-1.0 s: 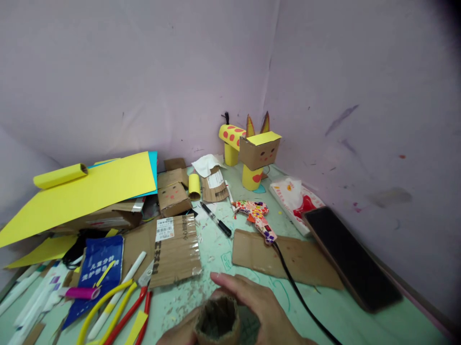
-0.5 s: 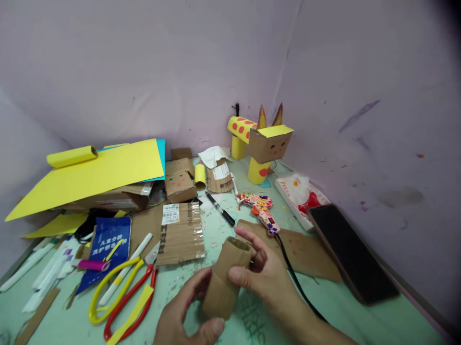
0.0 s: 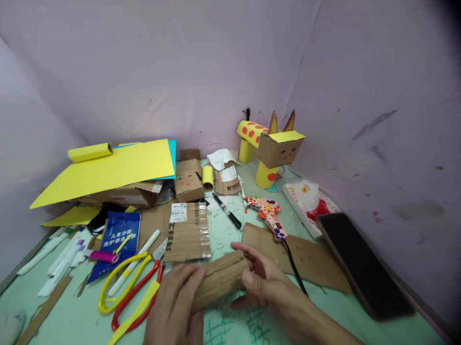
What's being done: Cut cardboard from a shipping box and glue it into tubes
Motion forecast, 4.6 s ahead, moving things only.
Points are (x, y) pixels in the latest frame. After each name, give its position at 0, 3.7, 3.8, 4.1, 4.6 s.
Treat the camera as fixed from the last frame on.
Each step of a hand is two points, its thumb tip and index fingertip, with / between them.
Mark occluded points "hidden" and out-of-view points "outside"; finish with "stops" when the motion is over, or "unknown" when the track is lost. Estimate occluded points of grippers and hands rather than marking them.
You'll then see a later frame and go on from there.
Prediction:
brown cardboard tube: (218, 281) (223, 311) (223, 326) (218, 333) (220, 333)
left hand: (192, 297)/(205, 272) (211, 298)/(217, 295) (214, 305)/(215, 312) (212, 310)/(211, 317) (215, 313)/(211, 323)
right hand: (242, 273)/(232, 246) (225, 299)/(227, 284) (225, 297)/(230, 297) (220, 304)/(222, 310) (217, 308)/(223, 320)

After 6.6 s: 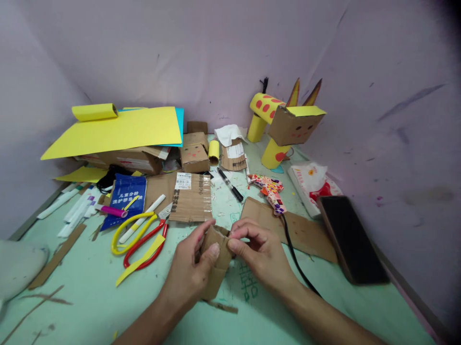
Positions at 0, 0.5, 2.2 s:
brown cardboard tube: (215, 264) (214, 247) (235, 226)
left hand: (221, 241)/(215, 222) (221, 240)/(210, 217) (234, 249)/(225, 222)
right hand: (229, 241)/(230, 244) (227, 240)/(231, 241) (236, 227)/(227, 216)

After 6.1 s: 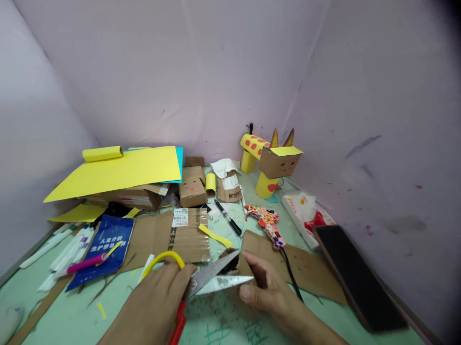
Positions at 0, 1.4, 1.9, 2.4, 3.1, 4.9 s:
brown cardboard tube: (238, 272) (240, 281) (242, 281) (237, 285) (234, 283) (229, 282)
red and yellow scissors: (189, 287) (155, 268) (172, 277) (190, 287) (188, 290) (140, 255)
left hand: (174, 305)/(196, 274) (139, 264)/(150, 251) unknown
right hand: (243, 295)/(224, 259) (245, 284)/(225, 260) (244, 275)/(227, 258) (237, 287)/(220, 257) (237, 294)/(221, 275) (218, 307)/(217, 260)

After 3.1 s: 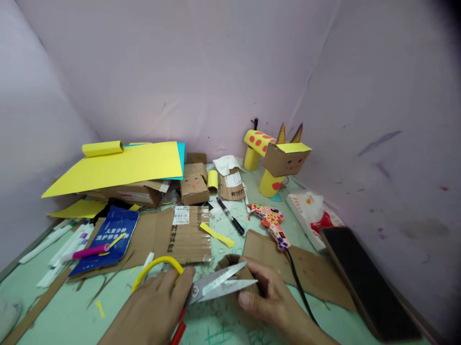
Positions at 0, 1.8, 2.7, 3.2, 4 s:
brown cardboard tube: (238, 287) (231, 285) (219, 278) (204, 280) (219, 296)
red and yellow scissors: (189, 292) (126, 257) stops
left hand: (166, 305)/(193, 275) (161, 264)/(157, 255) (202, 280)/(185, 259) (199, 286)/(190, 261) (212, 310)/(219, 276)
right hand: (241, 301)/(223, 278) (220, 312)/(219, 261) (226, 307)/(224, 264) (235, 305)/(242, 265) (234, 323)/(238, 294)

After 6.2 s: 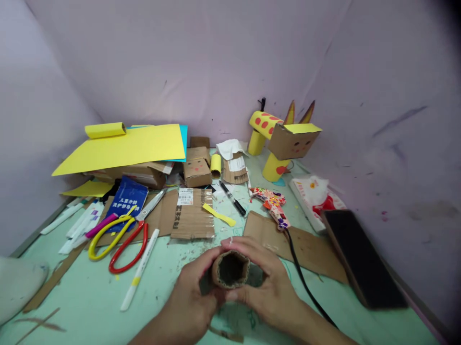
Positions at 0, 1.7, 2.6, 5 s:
brown cardboard tube: (230, 271) (109, 218) (147, 243) (202, 197)
creased cardboard piece with shipping label: (193, 214) (193, 214) (193, 214) (221, 269)
left hand: (237, 289)/(236, 251) (123, 217)/(119, 206) (166, 246)/(158, 222) unknown
right hand: (225, 304)/(222, 249) (233, 332)/(236, 327) (239, 283)/(233, 283) (233, 310)/(232, 307)

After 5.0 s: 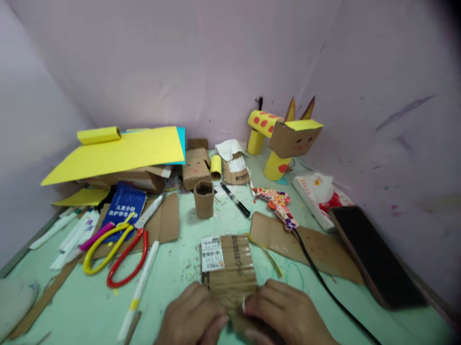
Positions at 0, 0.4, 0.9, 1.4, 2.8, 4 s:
creased cardboard piece with shipping label: (229, 276) (230, 275) (231, 286) (233, 282) (230, 287) (234, 310)
right hand: (247, 323)/(244, 318) (251, 303)/(249, 308) (262, 309)/(255, 307) (265, 277)/(254, 259) (260, 293)/(248, 289) (262, 292)/(245, 294)

